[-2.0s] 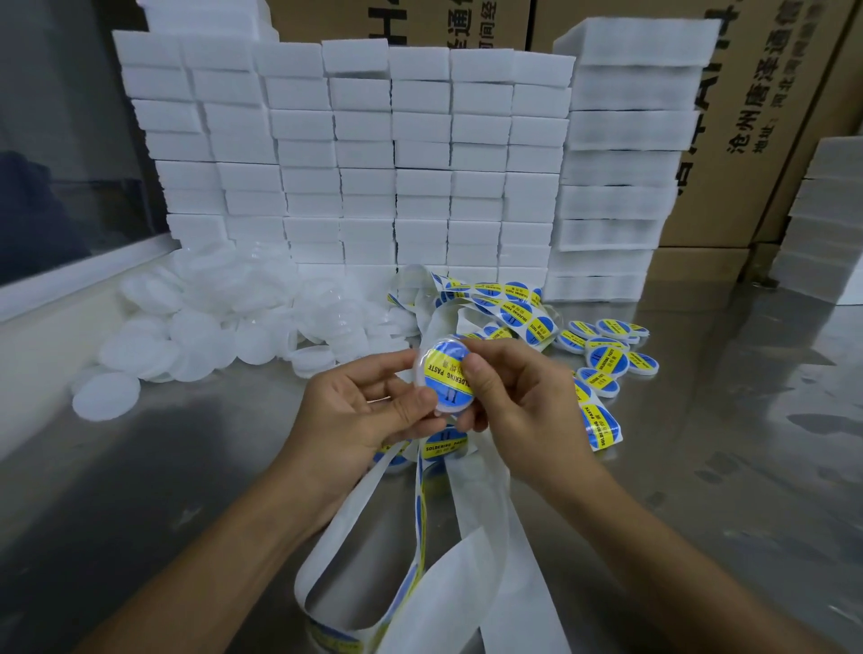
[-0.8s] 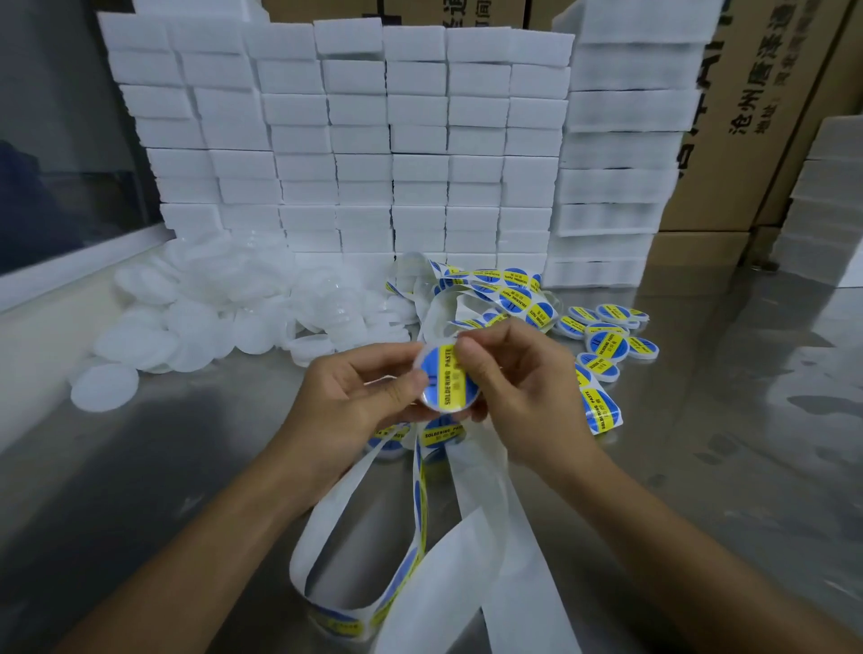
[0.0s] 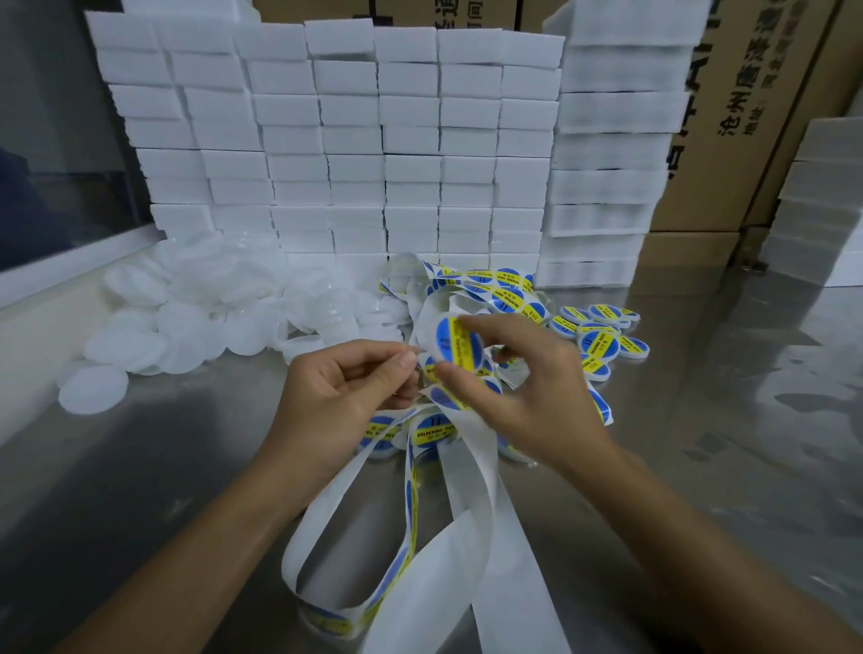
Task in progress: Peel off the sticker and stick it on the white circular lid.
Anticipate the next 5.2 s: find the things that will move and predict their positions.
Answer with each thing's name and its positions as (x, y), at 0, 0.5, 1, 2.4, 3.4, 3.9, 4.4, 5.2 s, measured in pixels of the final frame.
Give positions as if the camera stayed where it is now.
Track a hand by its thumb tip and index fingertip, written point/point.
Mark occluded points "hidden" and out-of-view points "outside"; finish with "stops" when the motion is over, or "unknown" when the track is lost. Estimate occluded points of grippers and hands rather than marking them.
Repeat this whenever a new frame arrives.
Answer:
white round lid with blue-yellow label: (458, 344) (599, 367) (595, 361) stops
white round lid: hidden hidden hidden hidden (378, 389) (350, 395) (346, 386) (381, 339)
round blue-yellow sticker: hidden hidden (430, 394) (437, 356) (474, 316) (470, 327) (464, 335) (457, 325)
long sticker backing strip: (452, 429) (454, 417) (442, 419) (416, 411) (445, 413) stops
left hand: (407, 360)/(418, 351) (422, 407)/(402, 393) (415, 410)/(415, 411) (413, 400)/(441, 390) (364, 402)/(377, 397) (332, 404)/(341, 410) (322, 374)/(331, 379) (353, 349)/(357, 333)
right hand: (439, 363)/(459, 322) (578, 352)/(582, 368) (440, 388)/(457, 354) (445, 370)/(452, 373) (497, 335)/(490, 330) (488, 334)/(490, 334) (482, 336)/(483, 338) (477, 334)/(478, 330)

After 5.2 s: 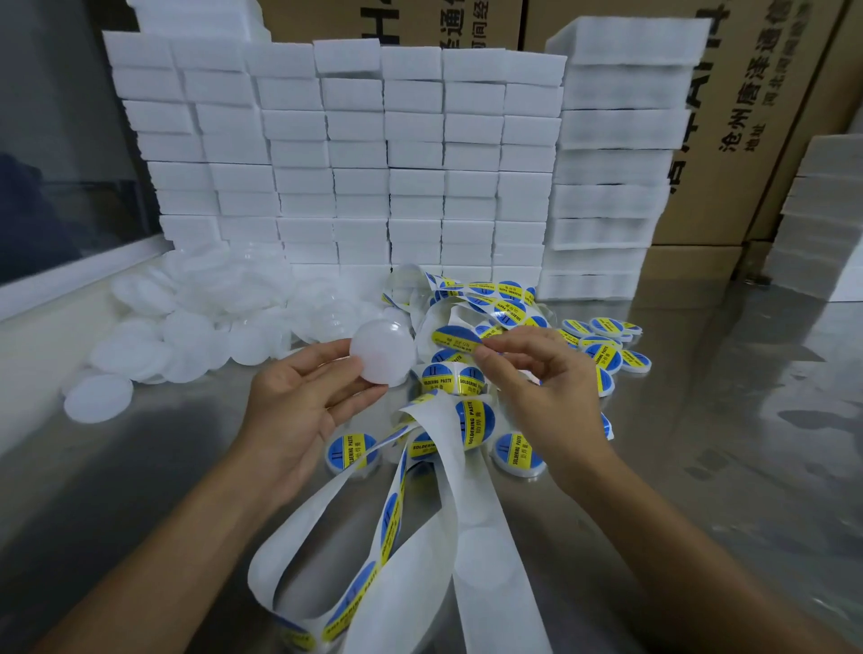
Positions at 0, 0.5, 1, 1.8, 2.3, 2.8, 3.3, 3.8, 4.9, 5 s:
white round lid: (383, 352) (413, 366) (420, 369) (431, 369) (426, 371) (436, 380) (444, 403) (417, 386) (599, 354) (601, 356)
round blue-yellow sticker: (457, 340) (427, 363) (421, 371) (430, 369) (424, 371) (436, 380) (443, 402) (418, 386) (599, 354) (601, 356)
long sticker backing strip: (442, 425) (442, 425) (442, 425) (442, 425) (442, 425) (442, 425) (442, 425) (442, 425) (439, 438) (437, 442)
left hand: (355, 362)/(359, 346) (392, 380)/(395, 360) (403, 384)/(398, 363) (417, 396)/(415, 365) (420, 399)/(426, 348) (421, 405)/(424, 355) (435, 414)/(455, 375) (397, 376)/(424, 362) (431, 417)/(424, 411) (434, 425)/(423, 405)
right hand: (477, 349)/(478, 345) (453, 367)/(452, 363) (449, 374)/(449, 365) (452, 361)/(467, 343) (442, 364)/(441, 350) (445, 361)/(451, 375) (448, 360)/(485, 401) (420, 402)/(425, 363) (575, 343)/(586, 342) (594, 352)/(606, 359)

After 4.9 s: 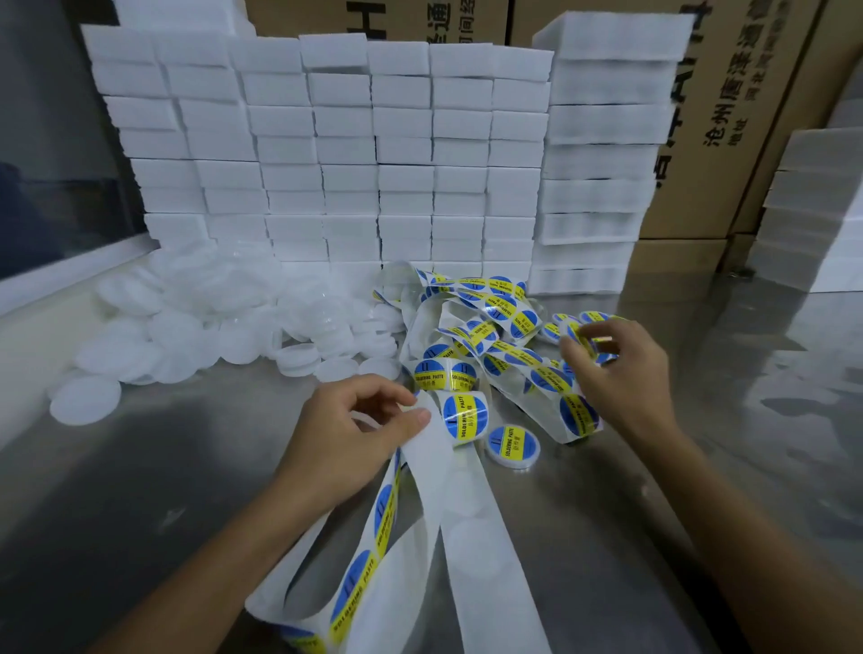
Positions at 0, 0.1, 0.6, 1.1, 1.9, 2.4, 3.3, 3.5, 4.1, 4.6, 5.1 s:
white round lid: (336, 368) (336, 368) (336, 368) (336, 368) (336, 368) (336, 368) (336, 368) (336, 368) (326, 385) (392, 350) (411, 356)
round blue-yellow sticker: hidden hidden hidden (418, 369) (411, 366) (414, 365) (470, 335) (461, 335) (448, 339) (459, 323) (463, 340)
long sticker backing strip: (431, 432) (430, 435) (419, 433) (415, 414) (410, 426) stops
left hand: (424, 411)/(417, 405) (427, 419)/(415, 400) (416, 419)/(391, 387) (401, 400)/(406, 378) (405, 389)/(412, 384) (412, 388)/(422, 403) (314, 408)/(338, 361) (315, 408)/(337, 370) (319, 395)/(328, 402) (358, 338)/(370, 346) (393, 371)/(395, 353)
right hand: (565, 335)/(575, 335) (583, 345)/(595, 351) (598, 352)/(595, 347) (433, 371)/(428, 358) (417, 389)/(419, 383) (430, 379)/(433, 388) (485, 338)/(481, 333) (474, 345)/(471, 335) (470, 357)/(464, 340) (454, 359)/(461, 332) (467, 354)/(467, 339)

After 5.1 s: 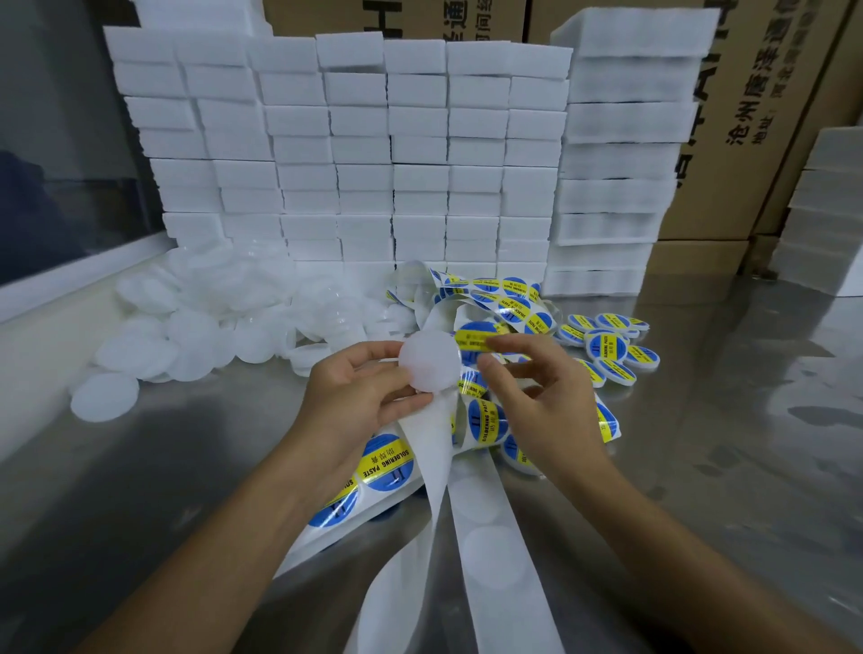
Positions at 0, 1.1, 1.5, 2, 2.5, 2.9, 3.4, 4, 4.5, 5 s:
white round lid: (430, 360) (434, 355) (449, 362) (450, 362) (459, 365) (462, 364) (473, 394) (460, 379) (457, 378) (469, 375)
round blue-yellow sticker: (480, 342) (480, 336) (456, 360) (454, 362) (460, 366) (464, 364) (472, 394) (460, 379) (457, 379) (469, 375)
left hand: (409, 373)/(411, 355) (412, 365)/(410, 355) (433, 372)/(427, 357) (433, 374)/(428, 359) (442, 377)/(438, 359) (447, 380)/(441, 363) (455, 378)/(468, 364) (446, 367)/(446, 357) (447, 375)/(440, 361) (451, 375)/(451, 349)
right hand: (485, 358)/(485, 342) (503, 336)/(499, 337) (482, 357)/(480, 353) (482, 361)/(480, 354) (478, 365)/(480, 361) (477, 363)/(490, 359) (482, 349)/(487, 387) (470, 360)/(471, 355) (481, 350)/(463, 388) (485, 354)/(486, 357)

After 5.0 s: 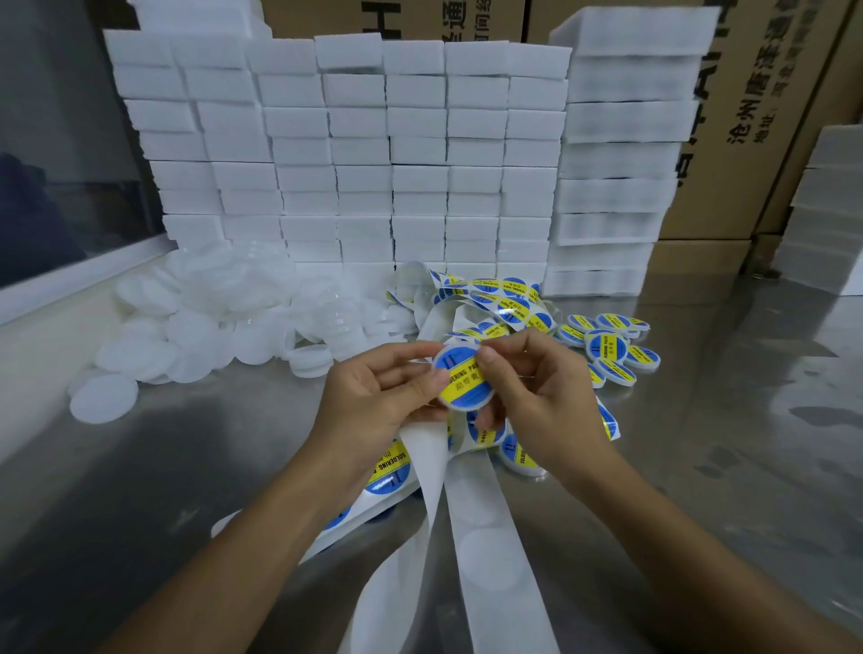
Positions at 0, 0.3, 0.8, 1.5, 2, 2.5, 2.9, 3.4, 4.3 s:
white round lid: (464, 376) (459, 366) (504, 349) (610, 376) stops
round blue-yellow sticker: (464, 376) (459, 366) (504, 349) (610, 375) stops
round blue-yellow sticker: hidden hidden hidden hidden hidden (441, 387) (446, 362) (467, 352) (491, 316)
long sticker backing strip: (426, 441) (426, 441) (426, 441) (425, 433) (436, 431) (454, 433) (435, 423) (437, 423) (451, 429)
left hand: (446, 376)/(447, 349) (436, 374)/(435, 354) (430, 362)/(423, 361) (427, 394)/(393, 385) (457, 409)/(446, 360) (455, 421)/(452, 365) (440, 379)/(428, 365) (444, 380)/(450, 379) (383, 376)/(385, 355)
right hand: (482, 355)/(483, 357) (466, 375)/(473, 330) (491, 367)/(505, 341) (613, 374)/(603, 367) (454, 377)/(456, 357) (461, 395)/(462, 335) (462, 390)/(455, 347) (464, 372)/(461, 364) (503, 349)/(501, 334)

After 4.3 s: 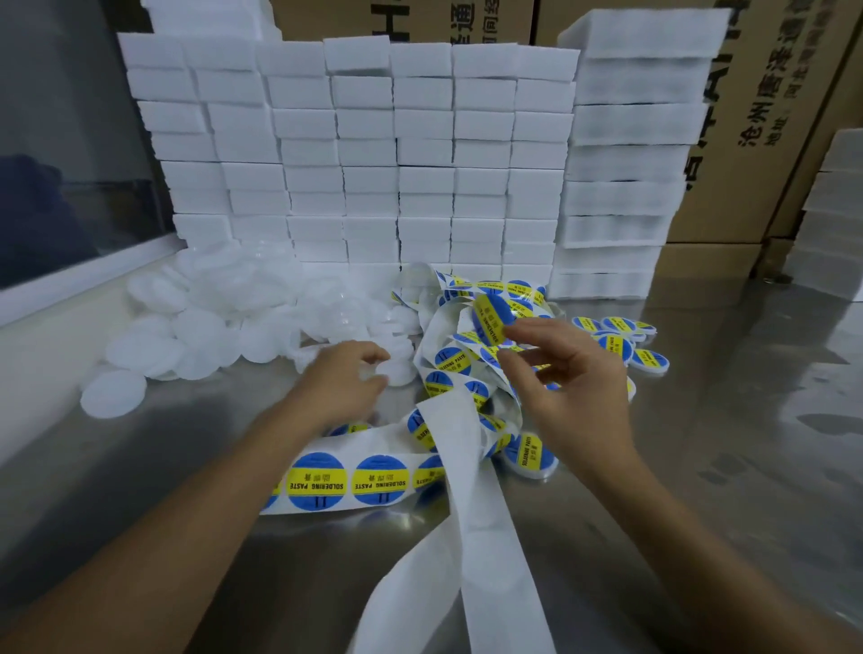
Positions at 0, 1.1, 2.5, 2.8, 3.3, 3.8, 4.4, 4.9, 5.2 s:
white round lid: (395, 372) (436, 340) (431, 359) (439, 362) (451, 367) (455, 368) (462, 370) (462, 365) (471, 377)
round blue-yellow sticker: (494, 318) (487, 314) (537, 333) (475, 344) (457, 366) (459, 368) (464, 370) (465, 365) (474, 374)
left hand: (386, 377)/(389, 356) (394, 330)/(409, 336) (415, 364)/(407, 358) (426, 367)/(415, 360) (436, 371)/(428, 364) (441, 373)/(433, 364) (453, 378)/(440, 371) (454, 376)/(456, 349) (462, 385)/(469, 352)
right hand: (505, 352)/(503, 336) (465, 366)/(476, 331) (527, 351)/(527, 351) (498, 343)/(497, 342) (482, 359)/(484, 354) (479, 362)/(484, 355) (484, 361)/(483, 358) (477, 356)/(469, 357) (467, 360)/(473, 385)

